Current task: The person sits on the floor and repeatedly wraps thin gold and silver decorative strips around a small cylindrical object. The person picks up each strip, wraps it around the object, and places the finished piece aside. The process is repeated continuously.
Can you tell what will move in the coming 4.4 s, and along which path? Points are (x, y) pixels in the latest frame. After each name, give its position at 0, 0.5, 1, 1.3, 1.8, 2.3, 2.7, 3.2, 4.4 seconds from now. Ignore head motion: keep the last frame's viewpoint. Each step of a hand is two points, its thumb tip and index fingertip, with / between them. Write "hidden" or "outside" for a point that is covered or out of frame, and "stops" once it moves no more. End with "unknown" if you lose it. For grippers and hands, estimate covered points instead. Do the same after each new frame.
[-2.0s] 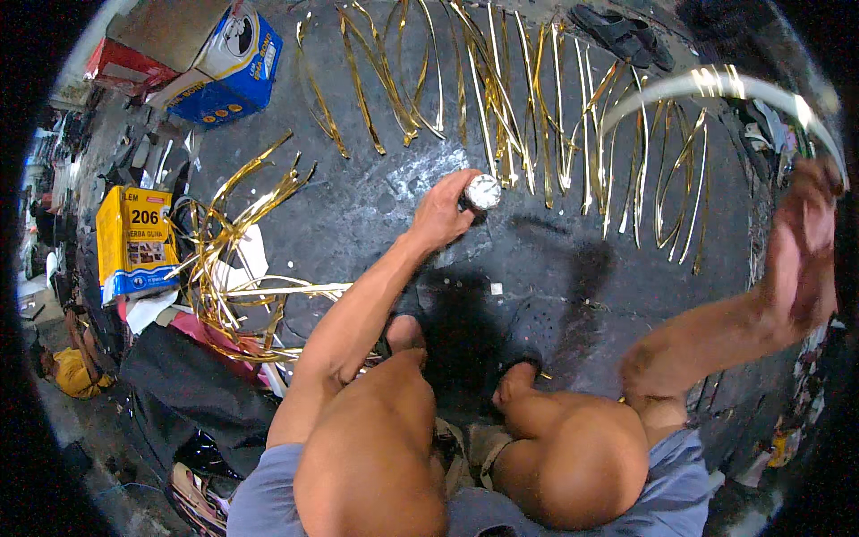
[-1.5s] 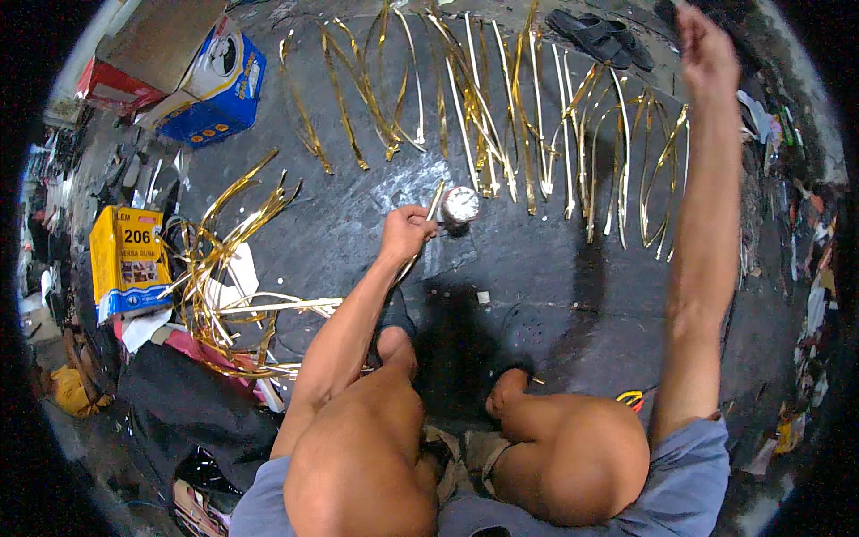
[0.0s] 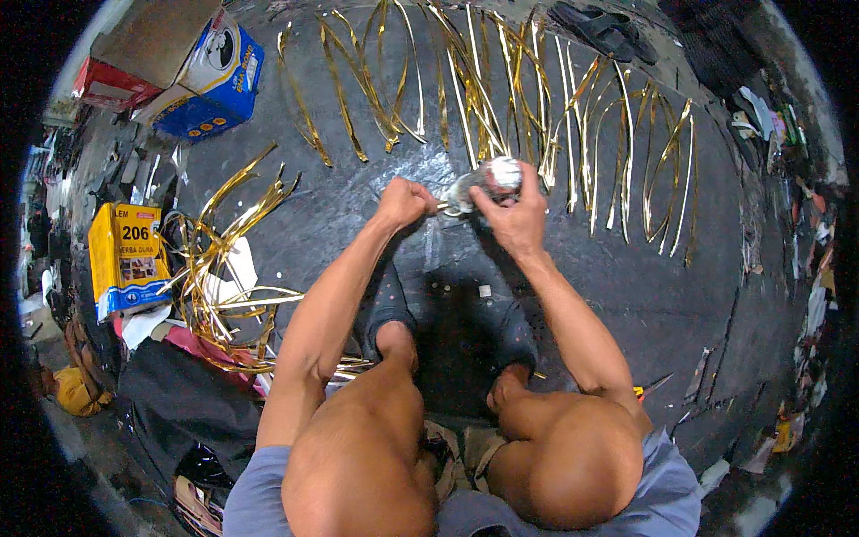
small cylindrical glue bottle: (487, 183) (463, 195) (468, 195) (458, 199) (462, 199) (462, 199) (464, 198) (527, 201) (525, 184)
thin gold and silver strip: (442, 205) (466, 197) (490, 190) (526, 177) outside (514, 49) hidden hidden hidden
thin gold and silver strip: hidden hidden hidden hidden hidden (269, 189) (342, 214) (416, 225) (444, 203)
left hand: (430, 206)/(432, 206) (458, 210)/(462, 177) (455, 208)/(464, 176) (452, 208)/(462, 179) (361, 155)/(352, 130) (253, 192)/(254, 183) (330, 240)/(333, 220) (401, 240)/(394, 227) (430, 208)/(428, 206)
right hand: (477, 191)/(508, 166) (477, 209)/(487, 181) (478, 191)/(489, 186) (601, 161)/(598, 151) outside (558, 92)/(557, 96) (462, 223)/(481, 182) (519, 202)/(535, 193) (510, 188)/(541, 173)

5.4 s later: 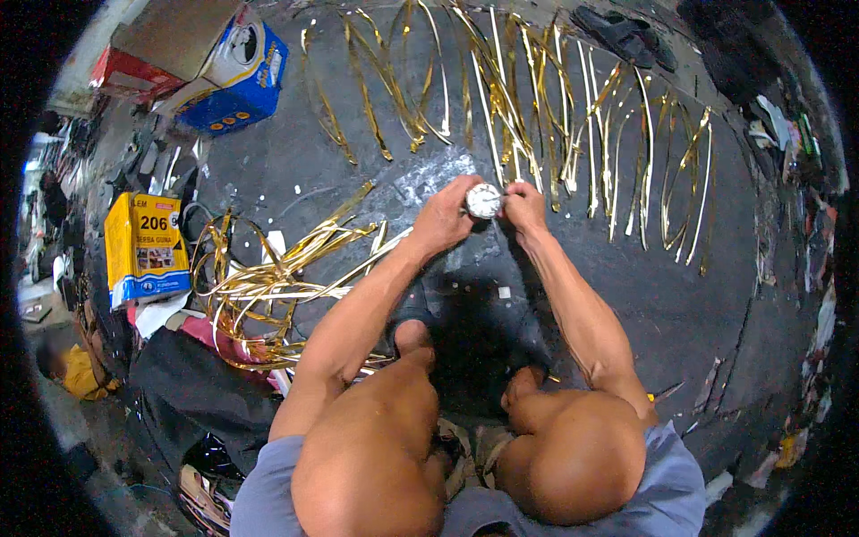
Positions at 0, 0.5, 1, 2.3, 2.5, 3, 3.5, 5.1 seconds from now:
small cylindrical glue bottle: (482, 201) (487, 200) (488, 200) (507, 186) (490, 186) (536, 189) (479, 199) (483, 203)
thin gold and silver strip: (396, 242) (599, 172) (701, 19) hidden hidden hidden hidden hidden
thin gold and silver strip: hidden hidden hidden (435, 199) (412, 238) (468, 204) (385, 229) (775, 95)
left hand: (471, 212)/(481, 180) (475, 211)/(486, 179) (473, 213)/(479, 174) (424, 214)/(432, 199) (429, 220)/(442, 201) (454, 209)/(458, 207) (471, 217)/(479, 177) (407, 265)/(383, 260)
right hand: (504, 196)/(506, 192) (749, 157)/(740, 146) unknown

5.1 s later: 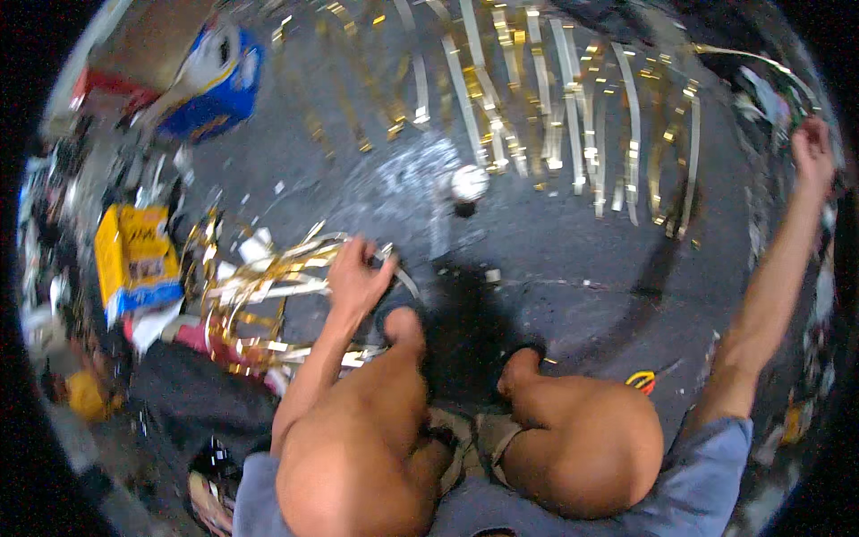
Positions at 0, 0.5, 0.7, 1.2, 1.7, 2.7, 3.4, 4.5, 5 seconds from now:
small cylindrical glue bottle: (467, 187) (467, 187) (467, 187) (473, 170) (478, 169) (458, 180) (443, 185) (461, 177) (490, 167)
thin gold and silver strip: (758, 59) (650, 151) hidden hidden hidden hidden hidden hidden hidden
thin gold and silver strip: hidden (388, 200) (408, 183) (410, 240) (441, 195) (546, 146) (670, 73) hidden hidden
thin gold and silver strip: hidden hidden hidden hidden hidden hidden (344, 224) (406, 230) (445, 192)
left hand: (393, 256)/(370, 253) (368, 225)/(369, 216) (399, 200)/(403, 186) (419, 218)/(437, 191) (436, 196)/(438, 196) (456, 195)/(456, 162) (398, 244)/(401, 227) (419, 213)/(431, 193) (429, 194)/(435, 193)
right hand: (816, 128)/(811, 126) (605, 200)/(613, 194) (459, 209)/(476, 158) (452, 179)/(491, 155) (465, 185)/(495, 152) (632, 125)/(640, 111) (765, 92)/(765, 92) (453, 186)/(485, 163) (471, 182)/(505, 155)

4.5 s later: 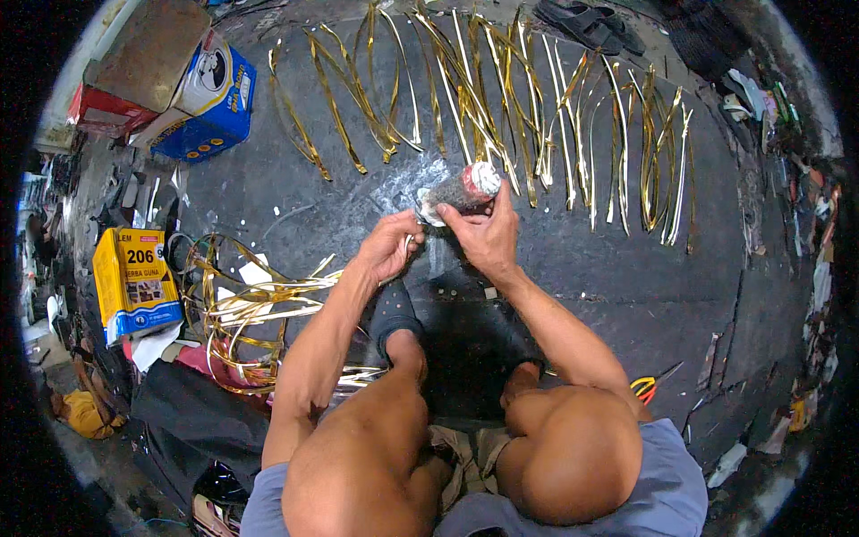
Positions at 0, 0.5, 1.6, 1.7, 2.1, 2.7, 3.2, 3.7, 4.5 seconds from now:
small cylindrical glue bottle: (460, 192) (489, 182) (467, 192) (466, 193) (465, 197) (465, 197) (463, 195) (468, 195) (482, 187)
thin gold and silver strip: (407, 244) (444, 206) (498, 181) (536, 172) outside (586, 99) hidden hidden hidden
thin gold and silver strip: hidden hidden hidden hidden hidden (319, 260) (411, 207) (411, 238) (441, 210)
left hand: (420, 228)/(431, 208) (428, 209)/(435, 208) (455, 208)/(463, 177) (455, 210)/(461, 176) (420, 223)/(423, 189) (297, 267)/(293, 262) (398, 215)/(405, 210) (411, 241)/(428, 222) (437, 207)/(433, 217)
right hand: (455, 201)/(485, 179) (471, 197)/(504, 170) (525, 176)/(522, 172) (617, 159)/(609, 146) (749, 39)/(737, 31) (617, 135)/(626, 143) (458, 216)/(473, 174) (451, 203)/(482, 179) (463, 202)/(492, 174)

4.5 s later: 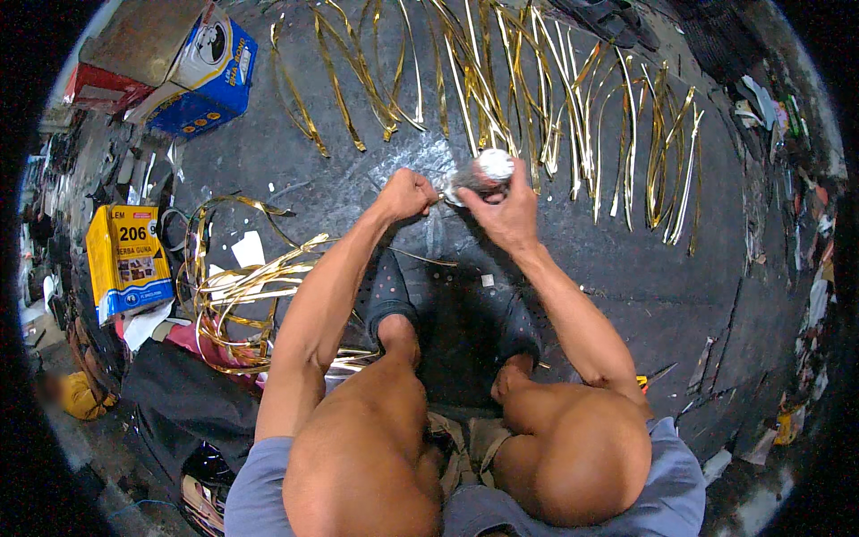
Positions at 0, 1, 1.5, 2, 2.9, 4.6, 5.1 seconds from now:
small cylindrical glue bottle: (483, 175) (461, 186) (465, 186) (469, 188) (469, 171) (458, 184) (463, 188)
thin gold and silver strip: (440, 196) (512, 174) (641, 139) hidden hidden hidden hidden
thin gold and silver strip: (419, 258) (419, 258) (419, 258) (372, 238) (407, 221) (557, 157) outside
left hand: (436, 193)/(431, 203) (452, 201)/(461, 168) (456, 200)/(462, 169) (422, 256)/(426, 249) (421, 208)/(434, 188) (459, 196)/(465, 167) (370, 192)/(361, 156)
right hand: (463, 190)/(495, 162) (568, 165)/(566, 162) (828, 174)/(825, 160) unknown

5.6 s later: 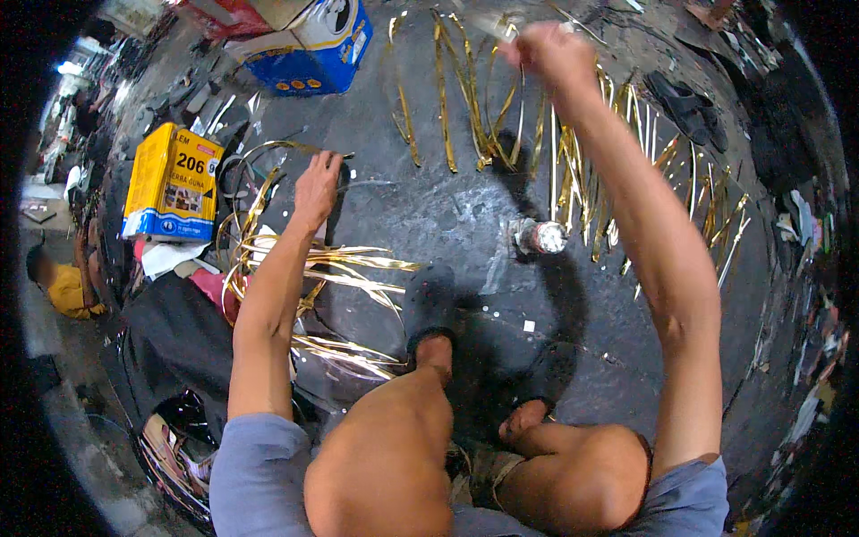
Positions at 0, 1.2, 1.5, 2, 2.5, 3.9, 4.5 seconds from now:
small cylindrical glue bottle: (541, 238) (543, 227) (595, 229) (537, 227) (542, 238) (533, 240) (533, 240)
thin gold and silver strip: (486, 24) (403, 95) (403, 95) hidden hidden hidden hidden
thin gold and silver strip: (289, 146) (420, 216) (408, 211) (414, 223) (423, 208) outside (481, 68)
left hand: (322, 184)/(329, 165) (470, 252)/(489, 235) (491, 237)/(494, 233) (518, 239)/(521, 208) (535, 248)/(546, 223) (495, 270)/(507, 226) (360, 294)/(362, 283)
right hand: (505, 45)/(507, 42) (521, 233)/(558, 214) (571, 230)/(605, 220) (522, 250)/(552, 214) (560, 229)/(559, 218) unknown

